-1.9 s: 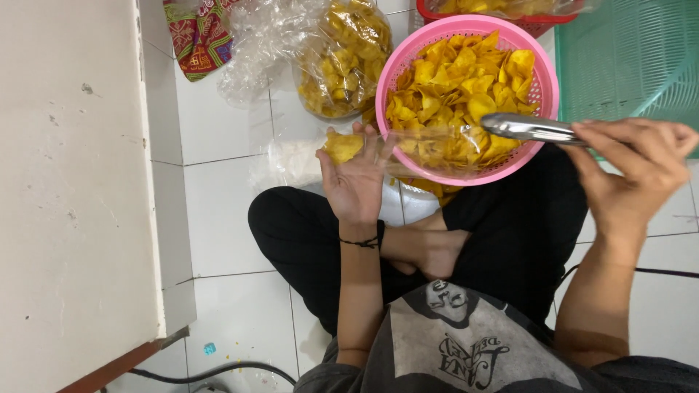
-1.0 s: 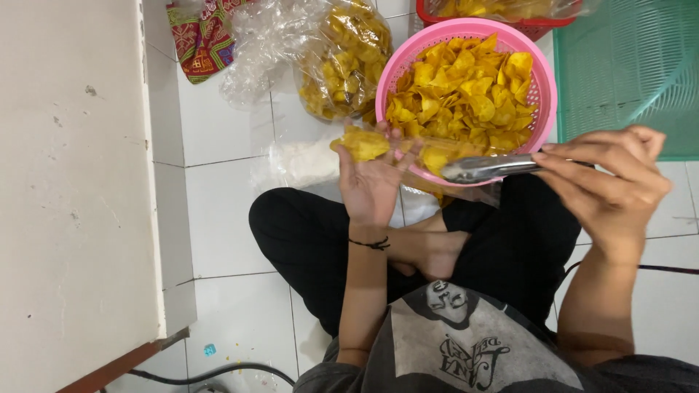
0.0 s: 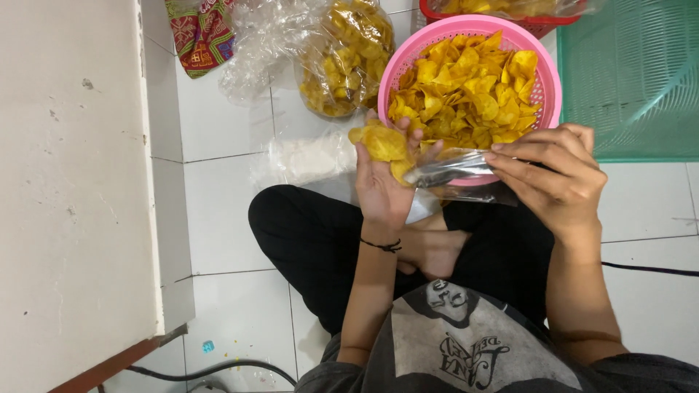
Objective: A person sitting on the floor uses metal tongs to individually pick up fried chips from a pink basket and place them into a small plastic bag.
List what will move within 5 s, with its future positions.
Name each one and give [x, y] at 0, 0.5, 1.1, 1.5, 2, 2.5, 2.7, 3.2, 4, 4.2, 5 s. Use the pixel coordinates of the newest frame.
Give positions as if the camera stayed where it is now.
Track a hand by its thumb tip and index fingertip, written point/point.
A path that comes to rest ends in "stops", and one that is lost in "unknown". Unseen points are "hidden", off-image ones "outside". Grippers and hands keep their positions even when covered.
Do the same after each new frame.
metal tongs: [459, 167] [468, 160] [465, 157] [512, 135] [556, 107] [535, 127] [535, 126] [534, 119] [536, 117] [542, 117] [537, 125]
small clear plastic bag: [426, 166] [427, 163] [425, 156] [414, 151] [403, 146] stops
yellow fried chip: [402, 169] [402, 166] [400, 160] [388, 160] [381, 158] stops
left hand: [359, 141]/[377, 110] [356, 142]/[373, 110] [383, 142]/[380, 111] [361, 146]/[332, 125] [341, 148]/[329, 130] stops
right hand: [489, 170]/[490, 156] [504, 161]/[504, 151] [499, 160]/[499, 151] [540, 148]/[555, 132] [568, 125]/[590, 104] [551, 144]/[560, 115] [552, 140]/[561, 113] [558, 132]/[561, 109] [551, 136]/[561, 110] [557, 136]/[572, 109] [554, 139]/[565, 114]

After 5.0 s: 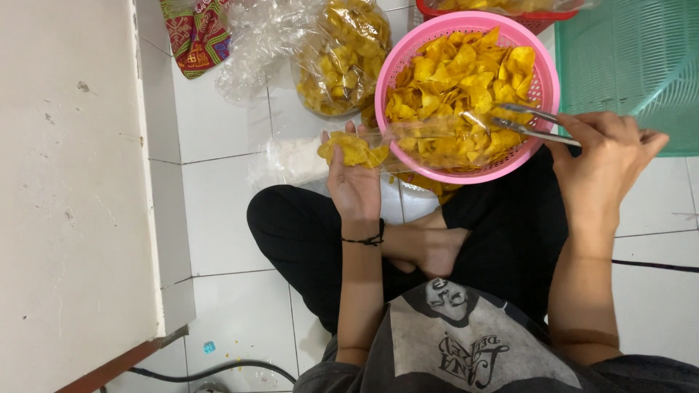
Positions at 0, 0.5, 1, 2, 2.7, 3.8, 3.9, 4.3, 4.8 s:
metal tongs: [535, 122] [529, 119] [528, 114] [572, 127] [532, 143] [480, 145] [471, 146] [466, 157] [461, 149]
small clear plastic bag: [398, 144] [398, 144] [398, 144] [398, 144] [403, 147] [414, 149] stops
yellow fried chip: hidden hidden hidden [505, 113] [466, 143] [412, 138] [406, 142] [402, 150] [388, 146]
left hand: [336, 149]/[324, 130] [336, 149]/[325, 129] [337, 149]/[326, 129] [336, 148]/[327, 127] [339, 146]/[330, 124] [353, 146]/[341, 119] stops
right hand: [552, 135]/[563, 111] [550, 126]/[552, 107] [547, 119]/[553, 104] [576, 138]/[615, 126] [560, 142]/[586, 134] [510, 137]/[516, 148] [503, 141]/[505, 151] [497, 152]/[499, 156] [490, 155]/[493, 143]

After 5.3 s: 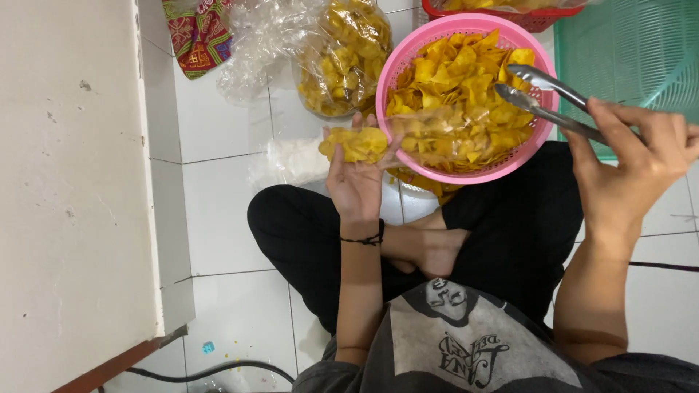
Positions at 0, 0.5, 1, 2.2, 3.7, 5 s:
metal tongs: [552, 102] [519, 83] [515, 70] [526, 110] [592, 124] [550, 137]
large yellow fried chip: hidden hidden hidden hidden [507, 115] [468, 140]
right hand: [564, 125]/[590, 102] [540, 89]/[541, 71] [536, 77]/[537, 60] [553, 116]/[555, 96] [594, 142]/[628, 118] [558, 160]/[583, 133]

